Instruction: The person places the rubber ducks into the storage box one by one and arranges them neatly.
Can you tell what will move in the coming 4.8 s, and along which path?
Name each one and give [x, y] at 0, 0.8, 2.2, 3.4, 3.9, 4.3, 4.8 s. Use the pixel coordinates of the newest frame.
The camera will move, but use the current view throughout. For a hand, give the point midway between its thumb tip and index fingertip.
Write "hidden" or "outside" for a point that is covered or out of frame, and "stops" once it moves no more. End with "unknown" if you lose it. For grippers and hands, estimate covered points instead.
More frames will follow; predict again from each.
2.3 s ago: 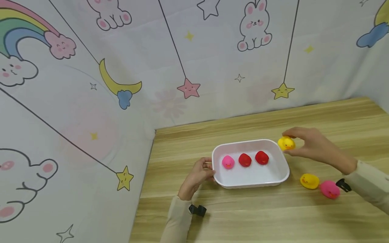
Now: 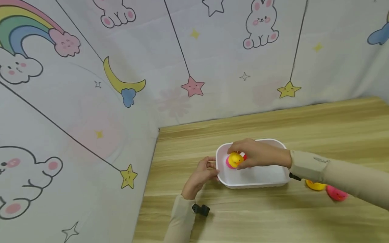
yellow rubber duck: [235, 160] [231, 165] [234, 176] stops
right hand: [228, 161] [224, 166] [231, 177] [247, 168] [266, 161] [287, 160] [303, 172]

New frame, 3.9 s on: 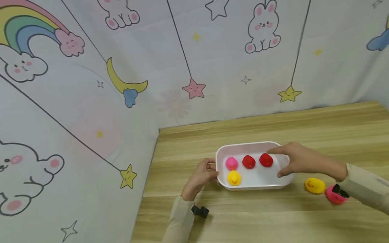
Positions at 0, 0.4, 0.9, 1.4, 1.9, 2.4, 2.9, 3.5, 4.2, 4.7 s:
yellow rubber duck: [315, 186] [315, 186] [315, 186] [316, 182] [314, 179] [317, 168] [309, 160] [288, 154] [265, 160] [256, 167]
right hand: [266, 164] [286, 163] [302, 176] [304, 184] [301, 180] [307, 169] [302, 159] [281, 155] [259, 162] [250, 170]

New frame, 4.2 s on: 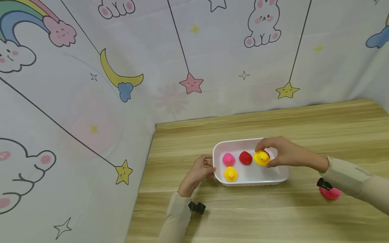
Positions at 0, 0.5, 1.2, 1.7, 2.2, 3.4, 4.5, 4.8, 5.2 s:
yellow rubber duck: [261, 158] [252, 165] [249, 169] [250, 172] stops
right hand: [255, 159] [246, 168] [244, 170] [244, 173] [243, 174] [269, 154] [313, 175] [322, 182] [322, 183]

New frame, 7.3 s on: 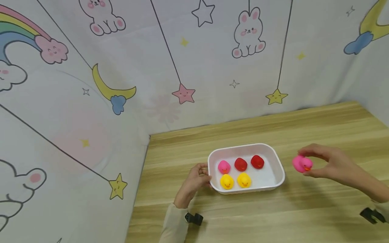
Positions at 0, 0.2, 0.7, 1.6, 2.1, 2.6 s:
pink rubber duck: [303, 163] [297, 162] [285, 161] [265, 170] [262, 172] [261, 176]
right hand: [294, 163] [290, 162] [277, 161] [258, 171] [255, 174] [254, 178]

